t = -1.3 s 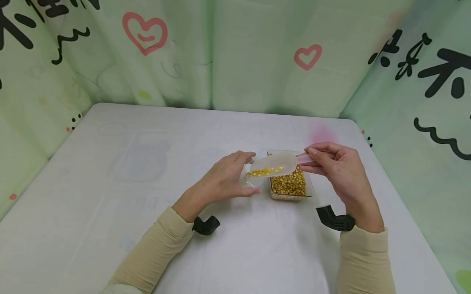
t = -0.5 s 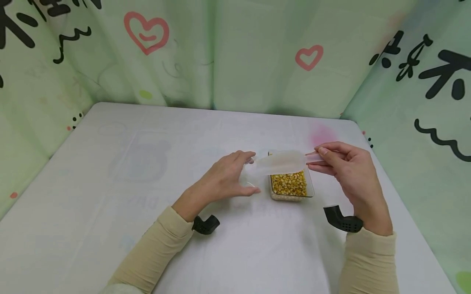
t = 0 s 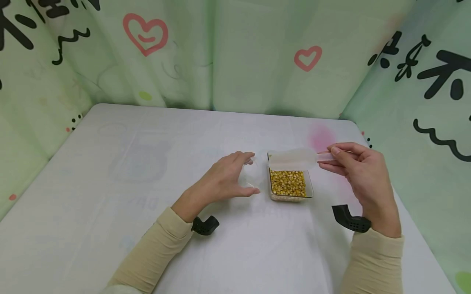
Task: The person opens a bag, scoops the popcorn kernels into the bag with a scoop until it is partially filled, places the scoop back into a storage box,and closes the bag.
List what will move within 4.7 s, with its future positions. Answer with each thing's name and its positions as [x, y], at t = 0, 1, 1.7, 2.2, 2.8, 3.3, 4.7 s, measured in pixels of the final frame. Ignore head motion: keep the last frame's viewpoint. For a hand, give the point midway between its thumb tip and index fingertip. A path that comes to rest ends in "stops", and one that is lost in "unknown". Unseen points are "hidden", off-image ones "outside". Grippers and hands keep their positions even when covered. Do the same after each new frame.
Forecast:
translucent plastic scoop: [300, 159] [314, 161] [315, 163] [309, 164] [303, 165] stops
right hand: [333, 150] [344, 153] [341, 152] [330, 152] [324, 154] [321, 156] [321, 157]

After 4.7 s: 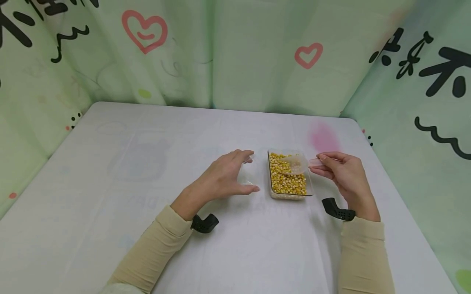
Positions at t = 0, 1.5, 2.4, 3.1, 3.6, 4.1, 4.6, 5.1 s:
translucent plastic scoop: [300, 164] [304, 164] [305, 165] [307, 165] [308, 165] [304, 162] [291, 161] [284, 161]
right hand: [322, 156] [328, 156] [333, 156] [336, 156] [337, 155] [333, 151] [321, 149] [316, 146]

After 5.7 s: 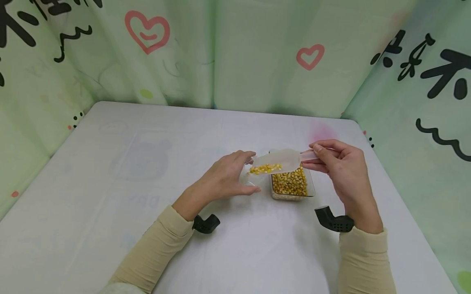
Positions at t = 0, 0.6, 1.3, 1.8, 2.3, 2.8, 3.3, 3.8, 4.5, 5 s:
translucent plastic scoop: [283, 162] [283, 162] [301, 157] [302, 157] [303, 157] [306, 156] [309, 159] [316, 166] [317, 170] [311, 174]
left hand: [263, 171] [263, 171] [262, 172] [263, 179] [259, 181] [258, 181] [260, 174] [259, 170] stops
right hand: [316, 147] [316, 147] [335, 145] [336, 145] [337, 146] [340, 146] [342, 148] [345, 151] [339, 154] [332, 158]

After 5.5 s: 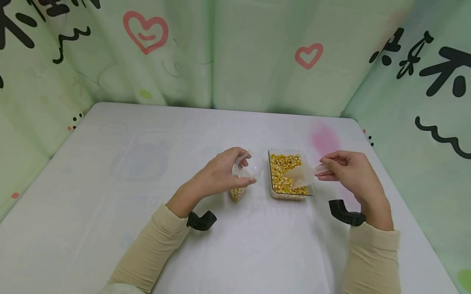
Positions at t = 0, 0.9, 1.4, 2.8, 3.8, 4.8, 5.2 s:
right hand: [326, 160] [322, 162] [322, 161] [326, 158] [330, 158] [333, 158] [336, 156]

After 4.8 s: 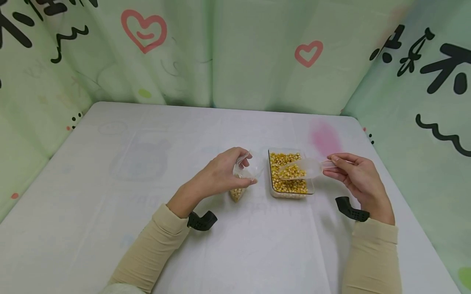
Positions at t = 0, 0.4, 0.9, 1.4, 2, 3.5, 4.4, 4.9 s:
translucent plastic scoop: [307, 168] [308, 166] [308, 162] [305, 160] [296, 160] [292, 162] [296, 160] [302, 151]
small clear plastic bag: [243, 175] [243, 176] [247, 177] [255, 177] [253, 178] [252, 178] [249, 177] [239, 174]
left hand: [259, 169] [260, 170] [263, 173] [265, 175] [266, 175] [266, 174] [264, 172] [256, 162]
right hand: [333, 157] [336, 155] [337, 150] [336, 147] [328, 146] [324, 146] [328, 154] [337, 149]

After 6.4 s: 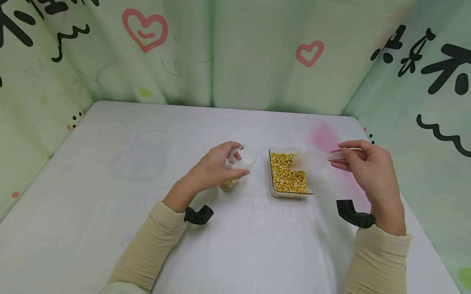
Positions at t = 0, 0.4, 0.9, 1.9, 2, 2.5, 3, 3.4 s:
translucent plastic scoop: [315, 160] [319, 160] [315, 161] [308, 164] [307, 164] [306, 163] [302, 165] [301, 166]
right hand: [344, 147] [346, 145] [341, 148] [329, 150] [329, 150] [327, 150] [325, 154] [324, 156]

